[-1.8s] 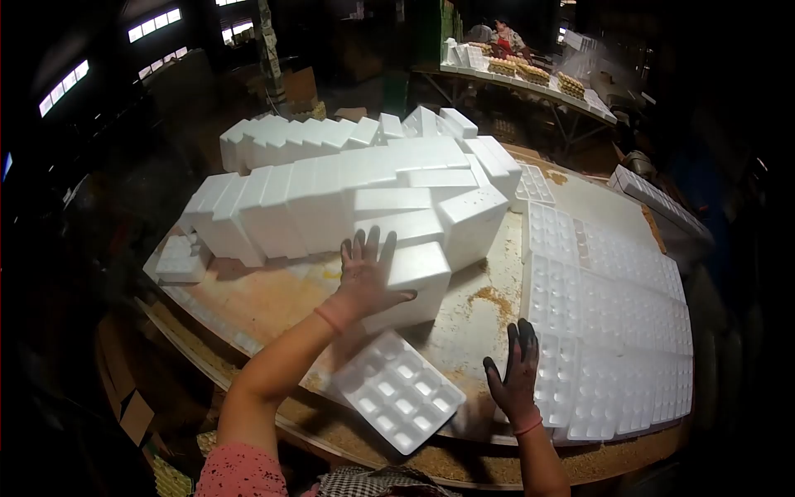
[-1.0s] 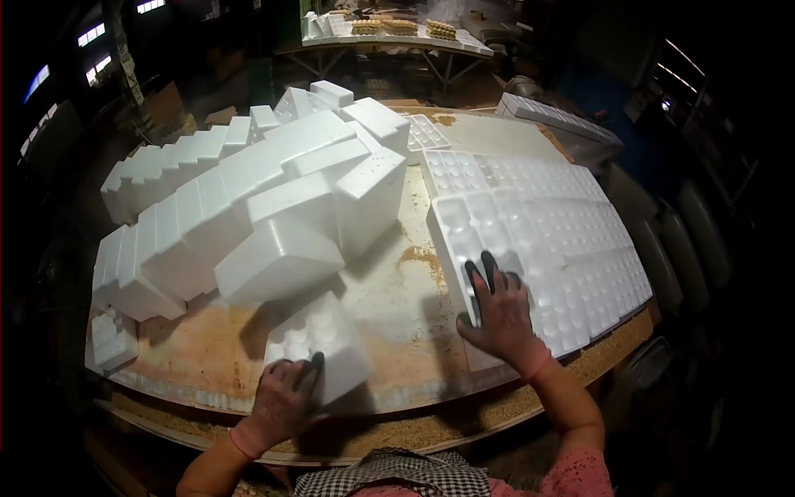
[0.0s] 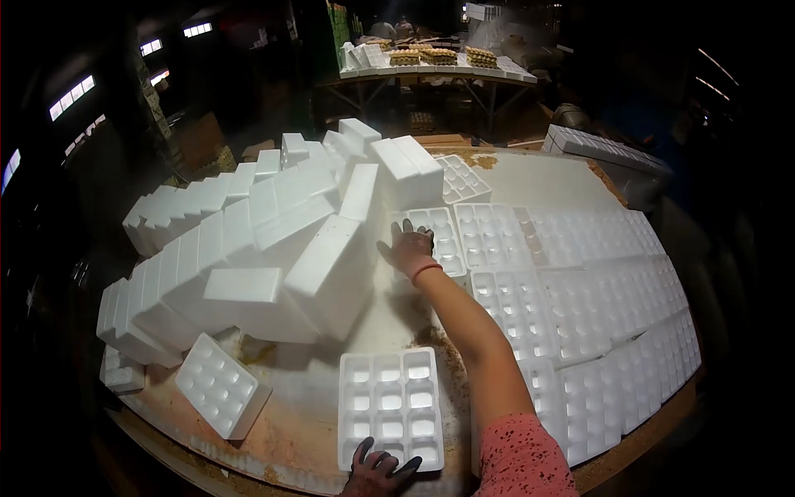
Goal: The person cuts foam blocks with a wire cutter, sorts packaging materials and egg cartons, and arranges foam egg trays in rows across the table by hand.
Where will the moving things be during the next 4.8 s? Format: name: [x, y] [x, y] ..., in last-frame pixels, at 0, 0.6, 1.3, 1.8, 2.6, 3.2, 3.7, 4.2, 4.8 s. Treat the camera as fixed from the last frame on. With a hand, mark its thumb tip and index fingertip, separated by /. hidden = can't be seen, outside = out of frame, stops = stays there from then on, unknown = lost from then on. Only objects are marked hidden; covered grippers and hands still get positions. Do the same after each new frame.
white foam egg tray: [389, 408] [412, 330] stops
white foam egg tray: [221, 385] [221, 385] [221, 385] [221, 385] [193, 383] [217, 371] [331, 337] stops
white foam egg tray: [255, 298] [240, 314] [217, 450] [285, 457] [317, 452] stops
white foam egg tray: [329, 273] [302, 291] [380, 486] [395, 476] [384, 453] stops
white foam egg tray: hidden [299, 247] [299, 247] [299, 247] [299, 247] [299, 247] [298, 245] [302, 223] [197, 412]
left hand: [404, 479]/[416, 459] [255, 309]/[241, 255] outside/[227, 481] outside [197, 406]/[188, 380] [158, 312]/[150, 275] [169, 321]/[154, 281] [140, 378]/[128, 347] [114, 356]/[100, 320]
right hand: [381, 248]/[398, 225] [319, 276]/[332, 244] outside [389, 475]/[405, 456] [229, 420]/[213, 394] [208, 413]/[212, 397] [264, 283]/[250, 237] [286, 237]/[269, 185] [164, 446]/[154, 425]

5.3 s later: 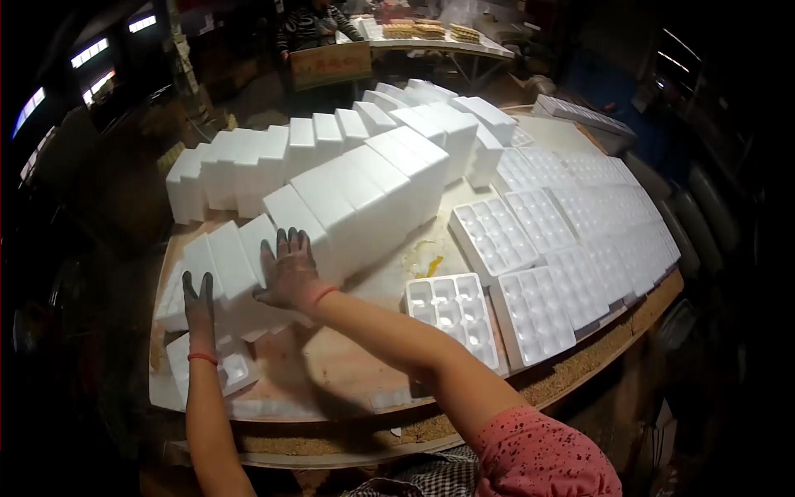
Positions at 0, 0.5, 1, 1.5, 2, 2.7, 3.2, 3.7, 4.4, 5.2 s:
white foam egg tray: [451, 321] [451, 321] [456, 338] [468, 338] stops
white foam egg tray: [267, 267] [296, 270] [349, 361] [341, 361] [393, 364] stops
white foam egg tray: [199, 286] [103, 229] [275, 404] [263, 390] [312, 380] [318, 386] stops
white foam egg tray: hidden [294, 256] [294, 256] [294, 256] [294, 256] [468, 313] [478, 316] [465, 277] [436, 237] [415, 240]
white foam egg tray: hidden hidden [250, 280] [250, 280] [250, 280] [251, 279] [310, 326] [344, 240] [371, 256] [339, 258]
left hand: [209, 282]/[187, 270] [152, 361]/[121, 336] [300, 483]/[295, 468] [287, 472]/[280, 458] [306, 442]/[308, 416] [267, 320]/[260, 302] [228, 409]/[228, 361] [344, 267]/[343, 258] [378, 303]/[381, 291] [204, 409]/[198, 373]
right hand: [258, 290]/[269, 245] [351, 228]/[313, 202] [440, 352]/[448, 319] [356, 417]/[339, 392] [306, 354]/[304, 297] [515, 268]/[513, 226] [470, 384]/[472, 339] [494, 331]/[486, 278] [425, 272]/[425, 242] [186, 315]/[183, 282]

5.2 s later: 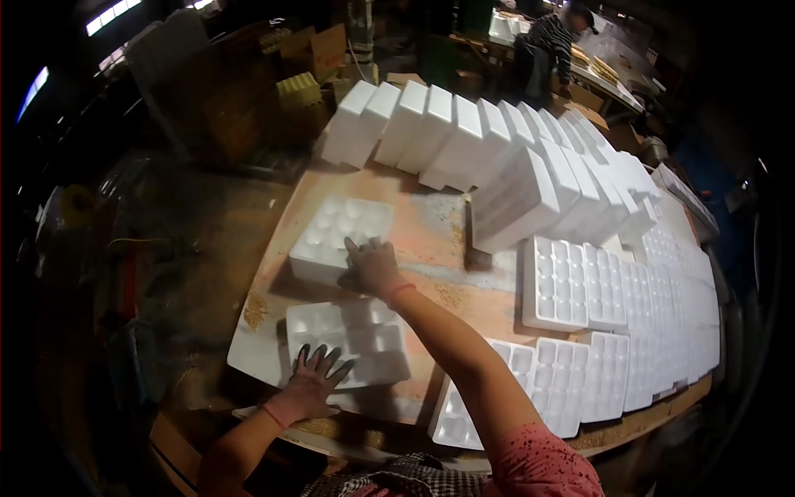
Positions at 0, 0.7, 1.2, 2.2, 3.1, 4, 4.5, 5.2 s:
white foam egg tray: [342, 239] [323, 367] stops
white foam egg tray: [348, 342] [319, 367] [323, 363] [323, 363] [323, 363] [255, 226] [283, 239] [296, 224]
white foam egg tray: [513, 201] [513, 201] [492, 241] [495, 274] stops
white foam egg tray: hidden [556, 178] [556, 178] [488, 163] [430, 272] [467, 276] stops
white foam egg tray: hidden hidden hidden hidden [620, 110] [495, 113] [365, 253] [383, 253]
white foam egg tray: hidden hidden hidden hidden [461, 166] [461, 166] [461, 166] [457, 138]
left hand: [340, 408]/[348, 364] [351, 402]/[329, 367] [444, 317]/[443, 263] [377, 190]/[340, 145] [397, 225]/[371, 195] [220, 227]/[236, 222] [255, 242]/[259, 235] [245, 215]/[254, 216]
right hand: [344, 284]/[351, 241] [470, 339]/[506, 289] [547, 209]/[535, 188] [558, 166]/[546, 144] [650, 146]/[656, 138] [425, 138]/[434, 120] [287, 271]/[295, 255] [475, 170]/[484, 152]

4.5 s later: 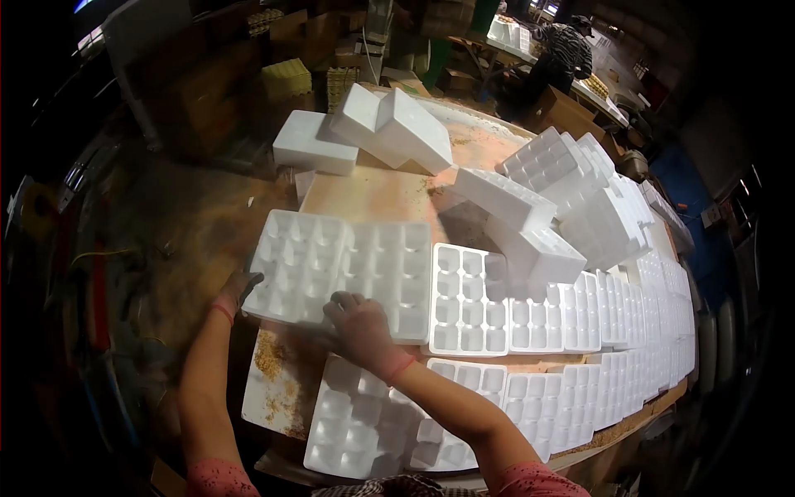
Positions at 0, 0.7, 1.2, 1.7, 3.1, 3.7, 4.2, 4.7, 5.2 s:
white foam egg tray: [457, 416] [457, 416] [457, 416] [452, 413] [585, 411] hidden hidden hidden hidden
white foam egg tray: [296, 267] [313, 251] [313, 251] [313, 251] [313, 251] hidden hidden hidden hidden
white foam egg tray: [503, 199] [507, 167] [243, 375] [273, 367] [463, 412] hidden hidden hidden hidden
white foam egg tray: [540, 258] [540, 258] [540, 258] [540, 258] [518, 218] [502, 199] stops
white foam egg tray: hidden hidden hidden hidden [630, 245] [608, 227] [624, 226] [548, 304] [548, 304]
white foam egg tray: hidden hidden hidden hidden hidden [617, 231] [631, 231] [591, 312] [591, 312]
white foam egg tray: hidden hidden hidden hidden hidden [668, 253] [668, 253] [650, 247] [668, 235]
left hand: [261, 272]/[263, 260] [245, 236]/[252, 234] [156, 372]/[178, 346] [255, 398]/[235, 358] [540, 390]/[560, 342] [621, 259]/[600, 231] [659, 243]/[668, 214] [655, 232]/[639, 210] [669, 207]/[650, 193]
right hand: [329, 326]/[338, 306] [523, 204]/[532, 186] [295, 355]/[282, 357] [452, 466]/[464, 440] [575, 229]/[575, 209] [618, 262]/[634, 248] [656, 244]/[656, 226] [642, 245]/[659, 235] [655, 248]/[663, 240]

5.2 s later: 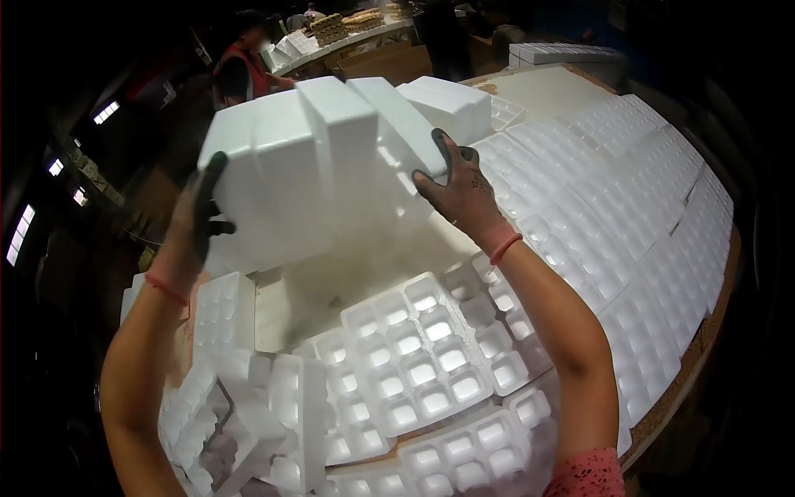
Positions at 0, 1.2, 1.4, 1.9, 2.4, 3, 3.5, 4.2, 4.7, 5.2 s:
white foam egg tray: [225, 313] [225, 313] [225, 313] [225, 313] [204, 322] [211, 310] [212, 303] [219, 313] stops
white foam egg tray: [404, 130] [265, 254] [287, 259] [314, 245] [303, 270] hidden hidden hidden hidden hidden
white foam egg tray: [261, 186] [162, 241] [227, 271] [267, 279] [252, 303] [258, 280] [258, 280] hidden hidden hidden
white foam egg tray: [137, 345] [137, 345] [137, 345] [137, 345] [137, 345] [137, 345] [137, 345] [137, 345] [140, 343] [153, 337]
left hand: [213, 164]/[228, 165] [161, 332]/[153, 294] [205, 314]/[202, 284] [239, 323]/[252, 305] [176, 348]/[171, 317] [179, 371]/[174, 348] [178, 373]/[179, 365] [151, 356]/[137, 338] [143, 365]/[127, 358] [137, 340]/[132, 341]
right hand: [416, 181]/[443, 135] [283, 316]/[285, 267] [280, 308]/[307, 262] [313, 288]/[342, 250] [265, 295]/[260, 268] [198, 356]/[203, 335] [208, 352]/[205, 327] [153, 325]/[154, 308] [161, 335]/[142, 312] [160, 345]/[149, 329]

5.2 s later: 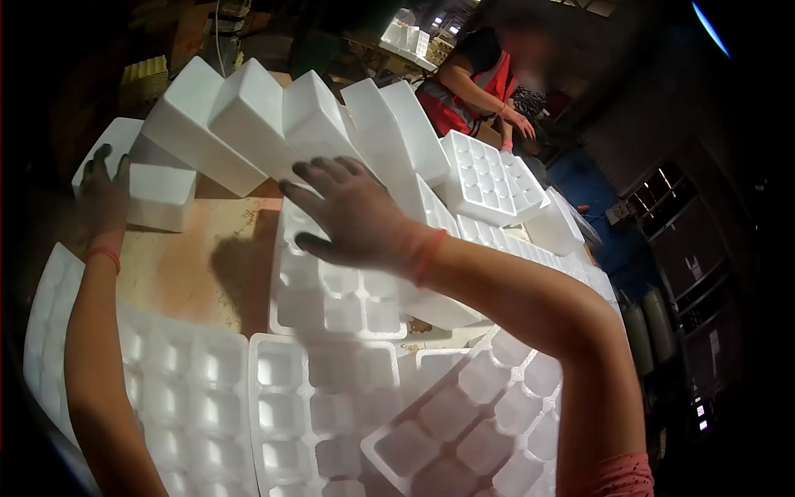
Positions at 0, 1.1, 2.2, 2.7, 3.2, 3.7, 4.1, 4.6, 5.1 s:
white foam egg tray: [478, 422] [527, 444] hidden hidden hidden hidden hidden hidden hidden
white foam egg tray: [137, 176] hidden [60, 361] [60, 361] [60, 361] [73, 368] [82, 361] stops
white foam egg tray: hidden hidden [102, 150] [91, 155] [107, 203] [113, 205] stops
white foam egg tray: hidden hidden [158, 205] [145, 189] [198, 223] [216, 223] stops
right hand: [301, 235]/[290, 182] [602, 493]/outside [213, 184]/[226, 175] [207, 277]/[175, 206] [208, 265]/[237, 220] [303, 481]/[330, 433] outside/[531, 454] [427, 345]/[461, 303] [420, 274]/[458, 253]

